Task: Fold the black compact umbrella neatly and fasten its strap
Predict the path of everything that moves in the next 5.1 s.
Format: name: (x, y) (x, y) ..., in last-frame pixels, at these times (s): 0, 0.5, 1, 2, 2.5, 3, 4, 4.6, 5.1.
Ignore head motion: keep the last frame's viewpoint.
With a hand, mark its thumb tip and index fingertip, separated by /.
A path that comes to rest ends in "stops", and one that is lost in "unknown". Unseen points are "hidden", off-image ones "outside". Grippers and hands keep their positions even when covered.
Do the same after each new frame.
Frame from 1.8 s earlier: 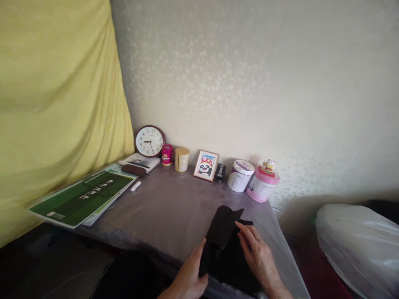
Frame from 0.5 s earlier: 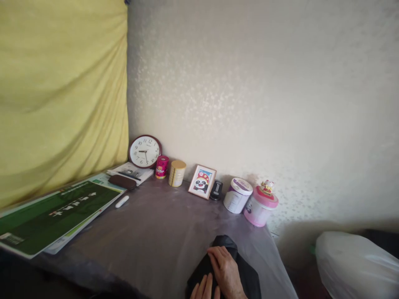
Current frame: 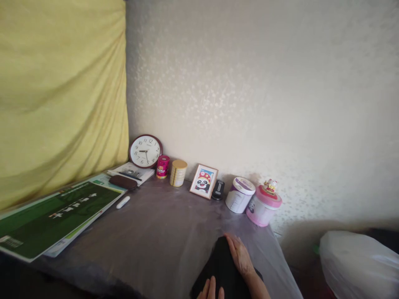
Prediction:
black compact umbrella: (222, 270) (223, 275) (230, 288) (225, 285) (224, 287) (224, 286) (227, 284) (226, 288) (227, 287)
right hand: (229, 239)/(222, 235) (235, 248)/(232, 240) (265, 294)/(262, 296) (222, 252)/(222, 248) (213, 256)/(210, 265) (210, 264)/(204, 269) (247, 248)/(242, 244) unknown

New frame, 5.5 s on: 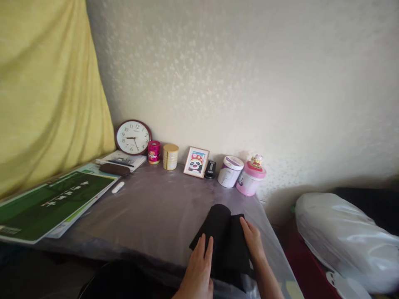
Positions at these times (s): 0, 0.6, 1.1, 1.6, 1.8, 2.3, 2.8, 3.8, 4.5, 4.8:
black compact umbrella: (221, 241) (215, 237) (217, 238) (216, 237) (213, 237) (219, 239) (218, 239) (217, 238) (212, 237) (214, 236)
left hand: (203, 283)/(212, 239) (201, 284)/(209, 241) (204, 259)/(206, 236) (213, 271)/(213, 241) (213, 270)/(212, 240) (206, 280)/(209, 240) (197, 274)/(205, 235) (199, 281)/(205, 238) (200, 277)/(203, 240) (207, 259)/(210, 246)
right hand: (241, 218)/(237, 227) (220, 206)/(218, 207) (212, 212)/(210, 214) (211, 230)/(206, 227) (215, 218)/(209, 216) (242, 217)/(238, 219) (242, 222)/(239, 231) (232, 208)/(229, 217) (215, 206)/(213, 209) (211, 211)/(209, 214)

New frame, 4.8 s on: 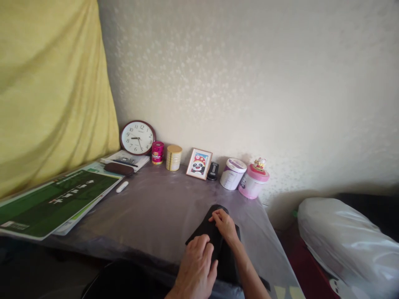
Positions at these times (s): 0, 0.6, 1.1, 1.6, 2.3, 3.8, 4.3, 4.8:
left hand: (211, 261)/(213, 249) (201, 268)/(213, 240) (201, 278)/(211, 241) (200, 288)/(211, 241) (198, 282)/(211, 242) (198, 282)/(207, 242) (201, 264)/(203, 241) (205, 267)/(209, 250)
right hand: (214, 213)/(212, 216) (213, 227)/(207, 224) (220, 210)/(216, 205) (243, 222)/(240, 220) (238, 226)/(235, 229) (217, 210)/(216, 209) (211, 214)/(210, 215) (208, 227)/(204, 223)

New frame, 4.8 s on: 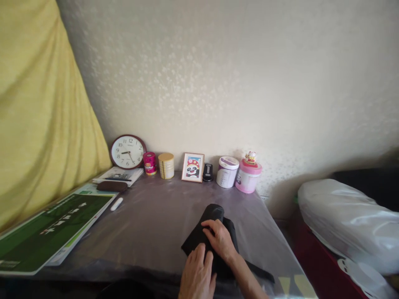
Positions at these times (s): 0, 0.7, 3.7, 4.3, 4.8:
left hand: (207, 271)/(210, 253) (196, 259)/(203, 242) unknown
right hand: (206, 229)/(202, 226) (216, 211)/(211, 206) (240, 222)/(236, 225) (216, 213)/(220, 219) (206, 217)/(205, 215)

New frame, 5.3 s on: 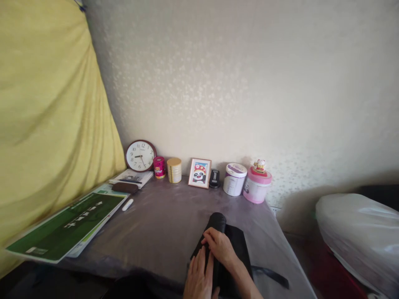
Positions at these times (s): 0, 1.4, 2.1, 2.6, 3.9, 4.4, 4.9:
left hand: (211, 290)/(212, 252) (207, 298)/(206, 249) (203, 297)/(203, 251) (203, 297)/(204, 250) (202, 276)/(204, 262) (209, 283)/(211, 259) (207, 287)/(212, 264)
right hand: (207, 233)/(203, 240) (241, 240)/(243, 242) (245, 241)/(240, 234) (243, 243)/(243, 245) (207, 227)/(205, 228) (199, 242)/(195, 247) (208, 232)/(202, 236)

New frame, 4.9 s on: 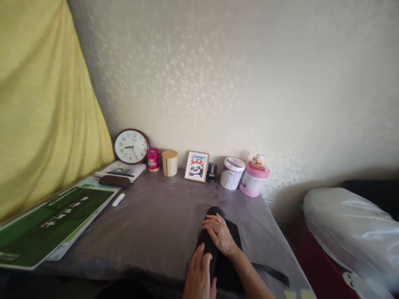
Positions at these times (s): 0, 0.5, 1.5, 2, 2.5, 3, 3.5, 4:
left hand: (207, 281)/(211, 257) (209, 281)/(207, 245) (202, 292)/(202, 247) (201, 293)/(201, 246) (200, 288)/(197, 243) (207, 282)/(210, 249) (202, 279)/(207, 249) (199, 289)/(205, 248)
right hand: (208, 227)/(202, 230) (236, 214)/(232, 214) (221, 223)/(221, 220) (211, 222)/(211, 217) (205, 223)/(200, 226) (203, 225)/(198, 229) (209, 236)/(201, 232) (214, 209)/(209, 206)

